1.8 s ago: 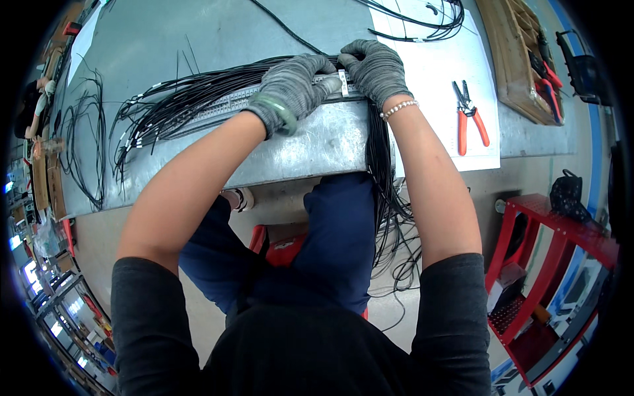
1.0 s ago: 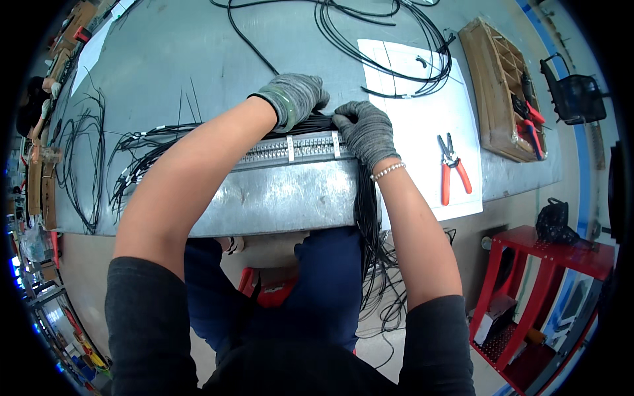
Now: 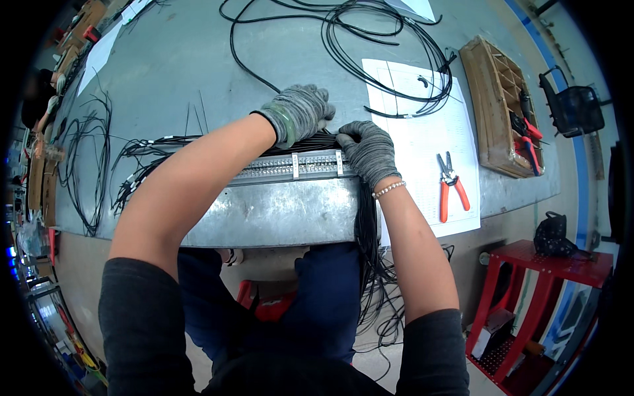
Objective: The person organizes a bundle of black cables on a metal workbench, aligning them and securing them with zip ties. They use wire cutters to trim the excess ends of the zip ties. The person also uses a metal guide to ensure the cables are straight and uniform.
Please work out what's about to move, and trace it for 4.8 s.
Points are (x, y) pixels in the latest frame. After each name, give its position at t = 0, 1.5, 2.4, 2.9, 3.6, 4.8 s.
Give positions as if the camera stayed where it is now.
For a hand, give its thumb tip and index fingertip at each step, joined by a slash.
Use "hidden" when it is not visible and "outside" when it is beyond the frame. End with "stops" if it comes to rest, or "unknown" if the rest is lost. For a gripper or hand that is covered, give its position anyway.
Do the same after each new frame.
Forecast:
bundle of black cables: (292, 146) (318, 140) (265, 141) (229, 147) (230, 149) (277, 140)
left hand: (325, 128)/(322, 118) (314, 148)/(315, 131) (241, 130)/(238, 113) (171, 185)/(160, 159) (153, 138)/(155, 132) (271, 190)/(268, 155)
right hand: (340, 138)/(345, 134) (341, 136)/(344, 133) (341, 135)/(345, 131) (349, 135)/(352, 130) (359, 136)/(360, 130) (346, 139)/(349, 134)

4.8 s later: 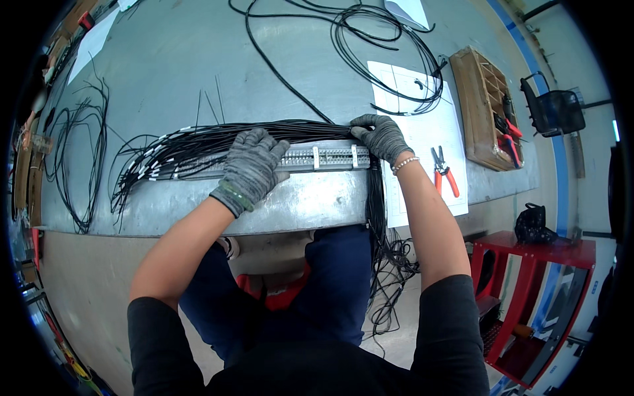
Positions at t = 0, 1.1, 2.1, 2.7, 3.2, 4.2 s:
bundle of black cables: (287, 131) (269, 139) (266, 143) (221, 152) (233, 150) (237, 153)
long gray metal guide rail: (277, 160) (228, 25) (221, 70) stops
left hand: (285, 178)/(283, 143) (210, 52)/(207, 28) (200, 121)/(195, 99) (181, 159)/(162, 130) (186, 163)/(186, 147) (212, 173)/(211, 148)
right hand: (353, 131)/(355, 127) (354, 131)/(354, 127) (359, 132)/(361, 125) (325, 124)/(326, 115) (274, 124)/(278, 122) (253, 129)/(255, 128)

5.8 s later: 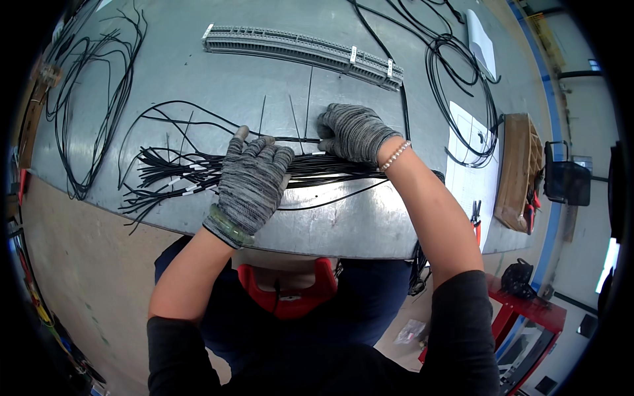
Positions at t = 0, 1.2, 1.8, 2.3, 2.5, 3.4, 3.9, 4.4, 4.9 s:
bundle of black cables: (312, 168) (359, 160) (344, 159) (335, 165) (331, 164) (340, 167) stops
orange-handled wire cutters: (477, 220) (477, 223) (498, 215) (379, 159) (370, 159) (374, 161) (377, 171) (372, 158) (365, 155)
left hand: (285, 175)/(283, 153) (301, 112)/(310, 113) (289, 113)/(298, 119) (312, 134)/(308, 128) (314, 135)/(311, 130) (319, 144)/(323, 144) (323, 151)/(326, 149) stops
right hand: (326, 140)/(331, 131) (461, 221)/(486, 218) (503, 221)/(481, 213) (388, 190)/(403, 147) (381, 187)/(393, 149) (380, 188)/(398, 144) (374, 193)/(389, 157) (370, 188)/(394, 140) (376, 181)/(387, 145)

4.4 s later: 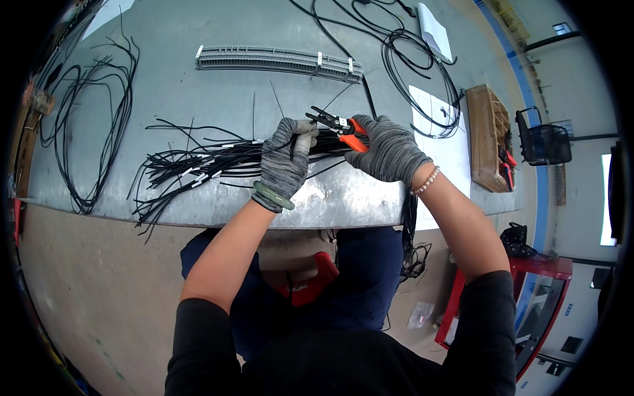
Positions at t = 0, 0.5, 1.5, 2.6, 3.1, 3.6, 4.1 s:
bundle of black cables: (325, 145) (323, 146) (320, 147) (338, 142) (347, 141) (323, 142) (337, 141)
orange-handled wire cutters: (346, 129) (340, 128) (336, 125) (358, 233) (386, 227) (446, 198) (452, 192)
left hand: (308, 133)/(310, 129) (307, 133)/(309, 130) (307, 131)/(308, 128) (316, 145)/(319, 144) (344, 213)/(347, 207) (286, 122)/(286, 112) (328, 134)/(317, 122)
right hand: (349, 158)/(363, 119) (353, 152)/(357, 124) (343, 158)/(352, 127) (371, 257)/(363, 213) (386, 247)/(394, 205) (433, 188)/(451, 178) (365, 130)/(366, 123)

